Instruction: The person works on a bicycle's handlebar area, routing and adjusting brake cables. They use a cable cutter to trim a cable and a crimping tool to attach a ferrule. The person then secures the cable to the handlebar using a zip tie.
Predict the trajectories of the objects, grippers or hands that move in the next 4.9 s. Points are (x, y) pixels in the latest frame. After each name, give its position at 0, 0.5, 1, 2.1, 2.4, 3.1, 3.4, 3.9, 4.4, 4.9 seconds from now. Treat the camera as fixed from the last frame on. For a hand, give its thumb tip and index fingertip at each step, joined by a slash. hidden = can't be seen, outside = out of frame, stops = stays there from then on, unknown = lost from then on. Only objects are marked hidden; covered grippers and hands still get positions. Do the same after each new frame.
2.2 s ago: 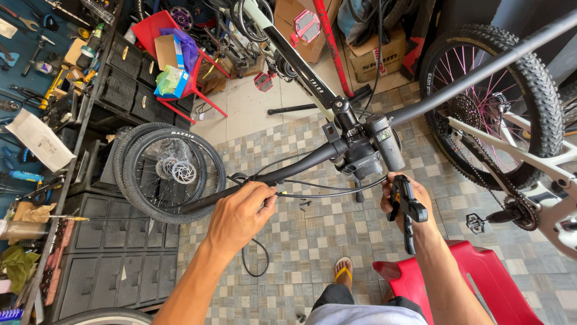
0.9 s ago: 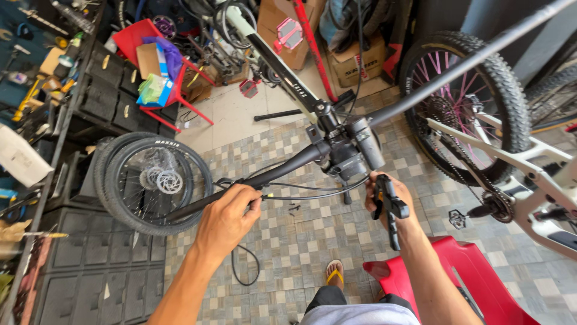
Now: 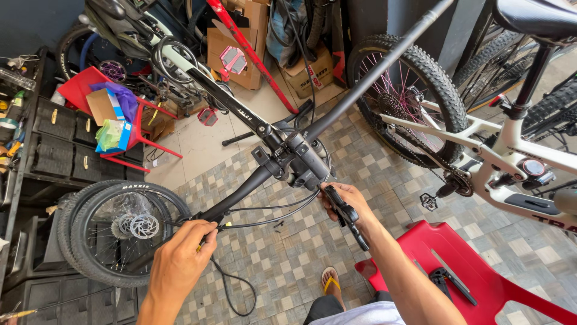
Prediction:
black hose cutter with orange insert: (344, 213) (349, 213) (359, 222) (338, 211) (339, 212) (337, 224) (337, 225) stops
black brake hose: (290, 214) (298, 217) (305, 226) (292, 218) (294, 215) (290, 210) (289, 215) stops
right hand: (325, 183)/(322, 197) (333, 181)/(329, 190) (337, 188)/(337, 200) (331, 174)/(327, 185) (329, 176)/(330, 181) (320, 193)/(320, 184) (319, 193)/(321, 185) (320, 196)/(323, 188) stops

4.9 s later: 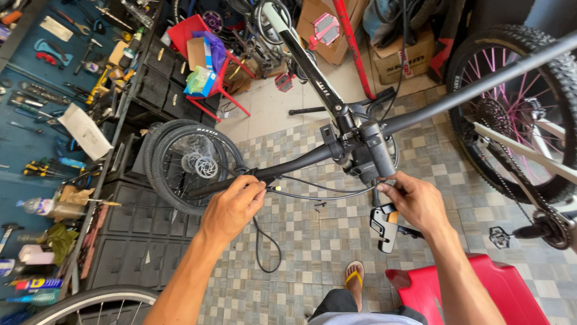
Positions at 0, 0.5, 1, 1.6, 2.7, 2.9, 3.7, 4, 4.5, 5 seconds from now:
black hose cutter with orange insert: (387, 225) (385, 227) (388, 227) (382, 243) (380, 234) (381, 234) (389, 244) (448, 268) (439, 303) (379, 288)
black brake hose: (341, 198) (339, 199) (341, 199) (339, 203) (338, 200) (339, 201) (360, 209) (408, 209) (408, 218) (395, 233)
left hand: (263, 194)/(262, 186) (261, 196)/(259, 187) (262, 197)/(260, 189) (264, 197)/(262, 189) (266, 201)/(265, 193) (265, 201)/(265, 193) (285, 210)/(284, 200) (340, 237)/(336, 229) (352, 232)/(351, 228) (344, 243)/(342, 238)
right hand: (380, 187)/(386, 181) (376, 188)/(381, 181) (378, 189)/(382, 181) (361, 209)/(361, 183) (370, 198)/(369, 187) (371, 199)/(371, 187) (384, 208)/(389, 175) (456, 219)/(448, 214) (472, 291)/(430, 275) (358, 292)/(391, 270)

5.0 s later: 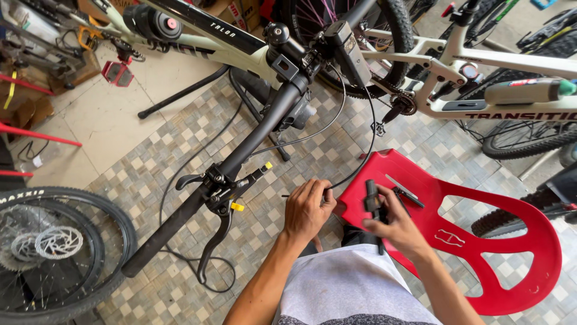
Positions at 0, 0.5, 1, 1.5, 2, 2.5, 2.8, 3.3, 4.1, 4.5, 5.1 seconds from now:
black hose cutter with orange insert: (375, 208) (370, 220) (347, 231) (340, 223) (342, 225) (344, 220) (346, 215) (369, 203) (389, 218) (426, 247) (453, 276)
black brake hose: (371, 149) (372, 163) (378, 171) (379, 168) (382, 167) (382, 163) (386, 159) (397, 150) (399, 139) (402, 138) (398, 134)
left hand: (329, 190)/(326, 185) (325, 204)/(323, 199) (331, 214)/(328, 208) (327, 220)/(326, 216) (327, 222)/(325, 218) (329, 221)/(326, 216) (331, 216)/(329, 210) (333, 206)/(330, 201) (385, 194)/(409, 186) (400, 187)/(417, 178) (381, 187)/(397, 186)
right hand: (365, 223)/(371, 187) (364, 228)/(360, 222) (338, 246)/(341, 222) (333, 240)/(337, 215) (338, 244)/(340, 214) (332, 228)/(338, 217) (336, 231)/(345, 216) (360, 215)/(368, 212) (413, 217)/(381, 226) (447, 262)/(406, 249) (453, 270)/(437, 267)

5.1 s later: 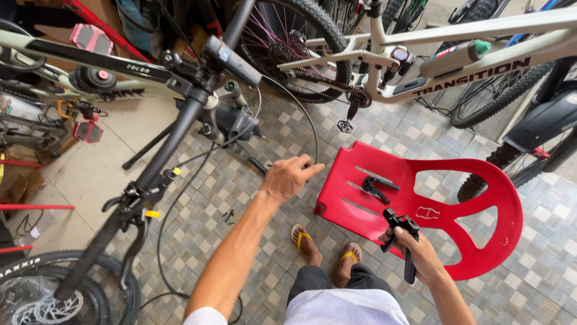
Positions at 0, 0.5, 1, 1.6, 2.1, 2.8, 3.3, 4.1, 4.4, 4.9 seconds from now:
black hose cutter with orange insert: (402, 235) (399, 251) (367, 255) (330, 261) (338, 260) (338, 253) (362, 226) (370, 216) stops
black brake hose: (309, 119) (277, 121) (260, 118) (255, 114) (254, 112) (253, 114) hidden hidden hidden hidden
short black hose offcut: hidden (227, 178) (206, 182) hidden hidden hidden (351, 215) (342, 204) stops
left hand: (307, 169)/(319, 164) (258, 171)/(262, 170) (233, 174)/(233, 168) (212, 172)/(211, 162) (218, 171)/(216, 161) (271, 203)/(269, 194) (340, 216)/(346, 213) (314, 193)/(316, 187) (285, 196)/(286, 190) (294, 204)/(293, 199)
right hand: (399, 228)/(390, 230) (393, 246)/(386, 252) (359, 252)/(352, 257) (322, 269)/(320, 275) (330, 264)/(332, 270) (325, 260)/(329, 257) (356, 240)/(370, 224) (299, 257)/(304, 252) (302, 228)/(308, 224) (314, 218)/(317, 217)

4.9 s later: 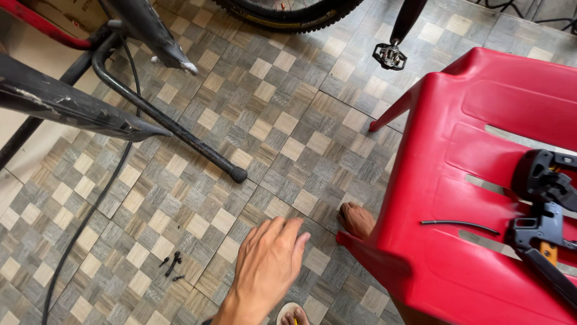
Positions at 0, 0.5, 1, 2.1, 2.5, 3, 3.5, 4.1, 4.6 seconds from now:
left hand: (304, 236)/(299, 220) (330, 289)/(325, 277) outside unknown
right hand: (344, 219)/(349, 216) outside outside unknown

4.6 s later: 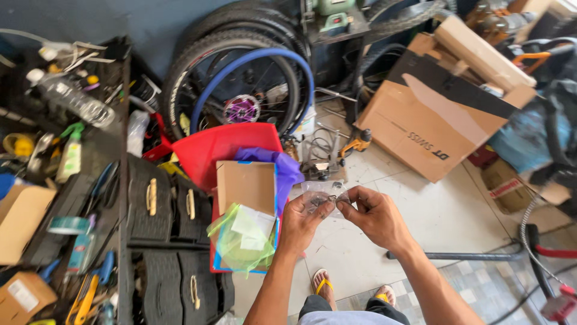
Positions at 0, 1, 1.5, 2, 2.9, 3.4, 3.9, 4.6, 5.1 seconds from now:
small clear plastic parts bag: (323, 198) (383, 200) (362, 194) (358, 196) (288, 211) hidden hidden hidden hidden
left hand: (333, 205)/(331, 200) (386, 210)/(388, 208) (363, 206)/(368, 204) (362, 210)/(366, 210) (295, 204)/(279, 186) outside outside unknown
right hand: (342, 206)/(344, 204) (397, 208)/(400, 207) (384, 213)/(398, 202) (368, 221)/(371, 207) (488, 289)/(486, 283) outside unknown

